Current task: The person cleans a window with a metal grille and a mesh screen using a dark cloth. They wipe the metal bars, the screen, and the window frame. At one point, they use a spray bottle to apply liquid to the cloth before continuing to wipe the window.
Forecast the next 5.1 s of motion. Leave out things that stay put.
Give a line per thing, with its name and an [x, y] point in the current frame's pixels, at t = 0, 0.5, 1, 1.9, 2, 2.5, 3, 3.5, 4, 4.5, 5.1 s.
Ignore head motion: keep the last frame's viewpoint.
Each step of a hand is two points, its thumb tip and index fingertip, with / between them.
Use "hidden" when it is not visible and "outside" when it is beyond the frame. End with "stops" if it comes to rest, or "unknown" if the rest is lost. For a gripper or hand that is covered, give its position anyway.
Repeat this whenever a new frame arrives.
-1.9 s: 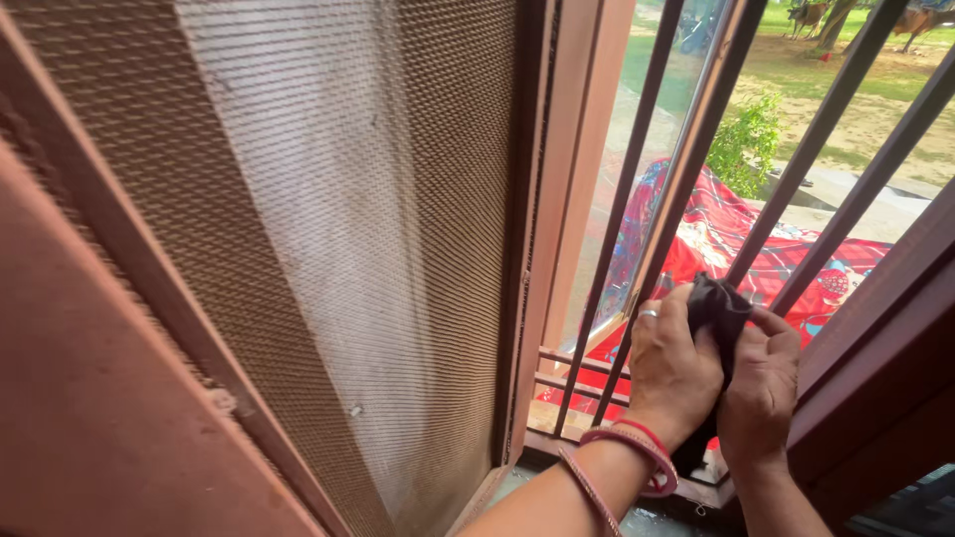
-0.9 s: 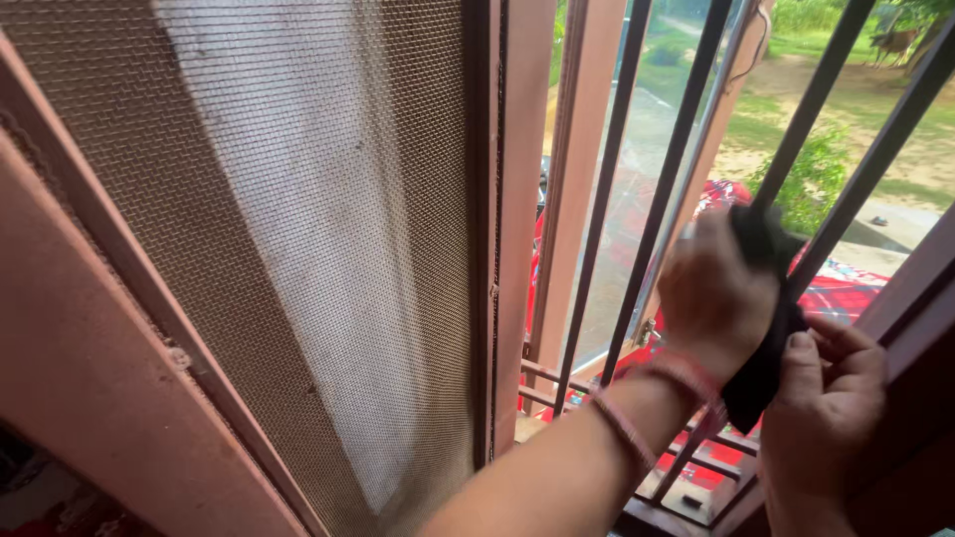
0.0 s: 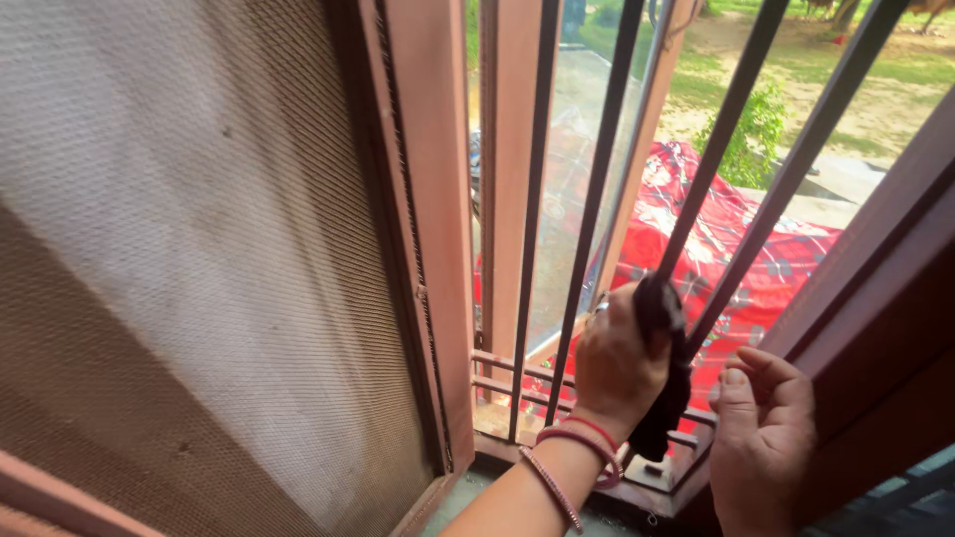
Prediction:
dark cleaning cloth: [664, 346] [638, 415] [630, 411] [784, 252] [799, 179] [745, 223] [657, 383] [698, 294] [651, 415] [633, 454] [618, 449]
left hand: [667, 325]/[639, 285] [647, 386]/[617, 346] [640, 368]/[612, 328] [645, 245]/[662, 249] [647, 222]/[665, 232] [621, 273]/[639, 293] [588, 313]/[600, 332] [604, 314]/[606, 322] [574, 352]/[570, 358] [555, 388]/[554, 393] [553, 399]/[555, 403]
right hand: [733, 372]/[742, 357] [691, 406]/[705, 390] [676, 414]/[689, 396] [756, 257]/[831, 236] [771, 169]/[860, 140] [726, 210]/[790, 195] [642, 375]/[693, 365] [683, 281]/[735, 263] [633, 418]/[673, 403] [630, 448]/[653, 461] [648, 434]/[678, 429]

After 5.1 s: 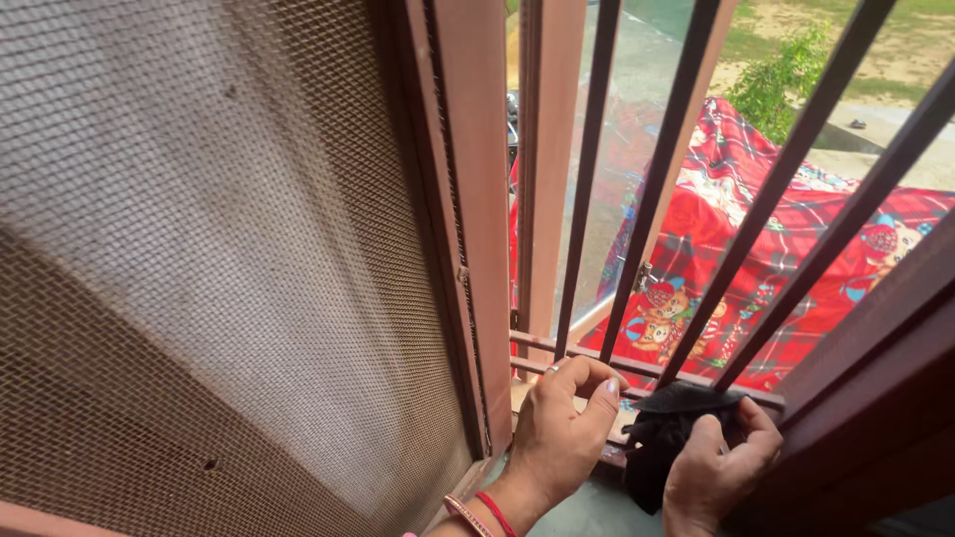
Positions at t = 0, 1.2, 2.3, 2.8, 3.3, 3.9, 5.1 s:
dark cleaning cloth: [671, 430] [660, 440] [648, 19] [623, 137] [603, 318] [595, 312] [615, 384]
left hand: [612, 383]/[613, 387] [595, 419]/[596, 426] [618, 172]/[614, 168] [583, 262]/[591, 255] [554, 333]/[564, 339] [569, 364]/[566, 348] [593, 388]/[575, 367]
right hand: [707, 414]/[741, 409] [674, 418]/[720, 420] outside [640, 126]/[680, 64] [577, 337]/[595, 313] [579, 328]/[590, 312] [669, 349]/[697, 316]

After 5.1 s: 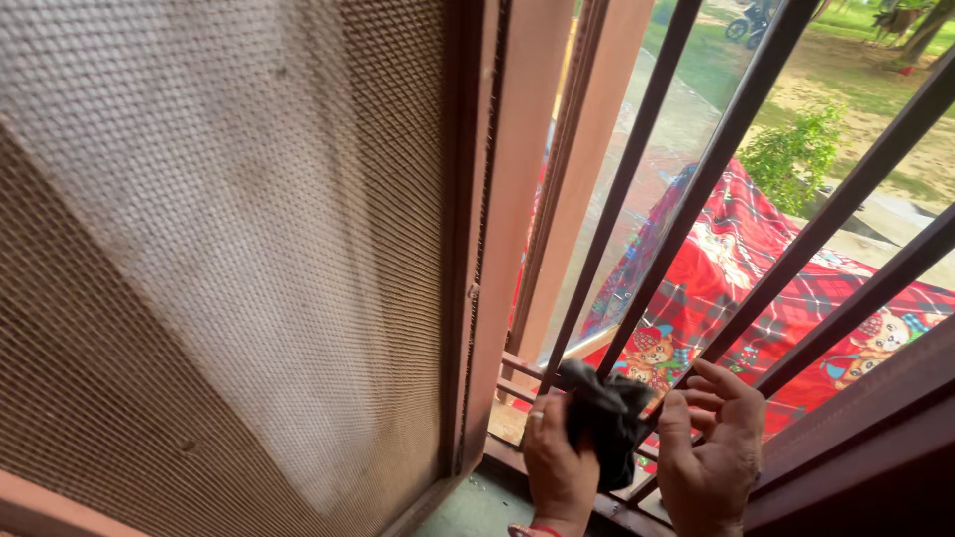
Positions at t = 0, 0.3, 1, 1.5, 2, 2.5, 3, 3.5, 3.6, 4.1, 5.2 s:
dark cleaning cloth: [607, 418] [586, 456] [591, 453] [679, 264] [749, 99] [719, 83] [616, 284] [579, 369] [575, 375] [542, 445] [560, 419]
left hand: [585, 418]/[570, 395] [561, 452]/[549, 428] [567, 454]/[550, 423] [632, 256]/[600, 212] [716, 92]/[689, 21] [760, 59]/[689, 49] [631, 278]/[592, 258] [585, 375]/[560, 345] [579, 388]/[559, 355] [546, 412]/[510, 399] [552, 422]/[535, 404]
right hand: [670, 393]/[702, 366] [673, 413]/[705, 378] [684, 433]/[694, 399] [680, 386]/[703, 355] [875, 98]/outside outside [844, 206]/[856, 79] [727, 312]/[704, 236] [714, 320]/[690, 255] [636, 346]/[620, 318] [618, 356]/[602, 329]

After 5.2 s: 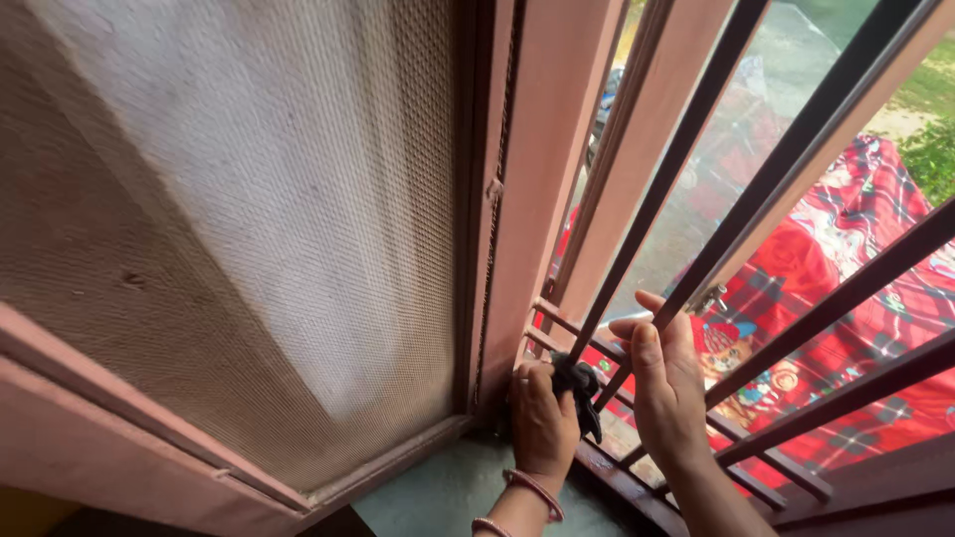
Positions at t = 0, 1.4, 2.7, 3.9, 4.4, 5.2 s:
dark cleaning cloth: [576, 391] [609, 516] hidden hidden hidden hidden
left hand: [567, 392]/[552, 369] outside/[616, 476] unknown
right hand: [646, 327]/[638, 298] [656, 437]/[688, 374] unknown

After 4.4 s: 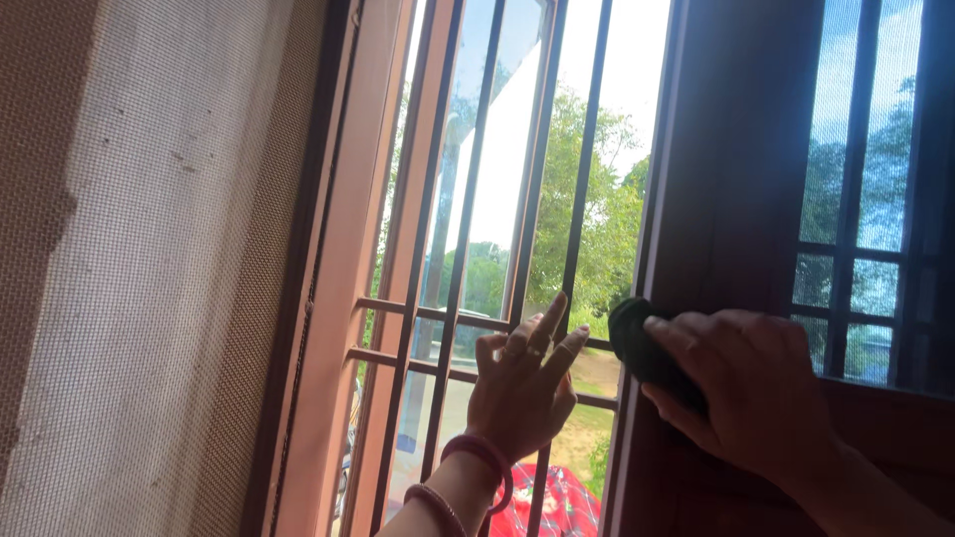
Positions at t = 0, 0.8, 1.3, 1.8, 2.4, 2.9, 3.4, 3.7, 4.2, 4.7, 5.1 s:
dark cleaning cloth: [649, 351] [718, 480] [797, 382] [681, 343] [675, 190] [626, 220] [565, 254] [582, 259] [575, 265] [569, 381] [562, 329]
left hand: [561, 376]/[579, 331] [737, 383]/[749, 321] [675, 385]/[704, 328] [645, 371]/[635, 306] [642, 376]/[587, 289] [529, 336]/[523, 284] [493, 350]/[514, 316] [481, 352]/[510, 323] [494, 354]/[507, 320] [506, 367]/[511, 314] [493, 362]/[506, 325]
right hand: [653, 398]/[658, 332] [700, 470]/[735, 431] [784, 414]/[821, 379] [686, 382]/[674, 312] [669, 216]/[668, 172] [645, 252]/[618, 229] [575, 278]/[535, 235] [592, 295]/[571, 268] [605, 297]/[560, 265] [590, 401]/[552, 364] [597, 335]/[555, 305]

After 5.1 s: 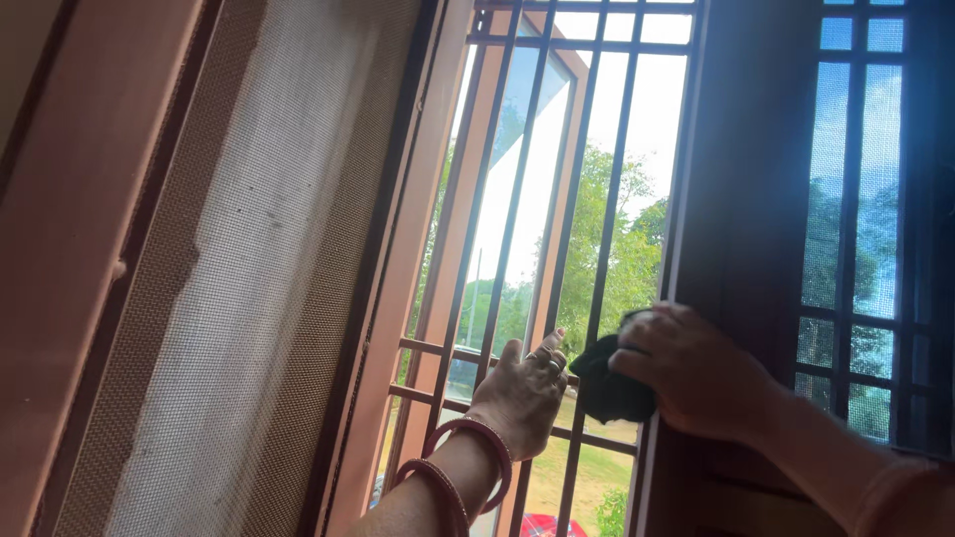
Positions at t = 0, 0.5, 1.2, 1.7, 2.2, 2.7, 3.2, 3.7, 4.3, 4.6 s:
dark cleaning cloth: [612, 379] [598, 531] outside outside outside outside outside outside outside outside
left hand: [540, 407]/[553, 372] [548, 410]/[559, 368] [548, 422]/[560, 375] [554, 441]/[566, 394] outside outside outside outside outside outside
right hand: [646, 386]/[607, 355] outside outside outside outside outside/[630, 513] [657, 528]/[652, 485] outside outside outside

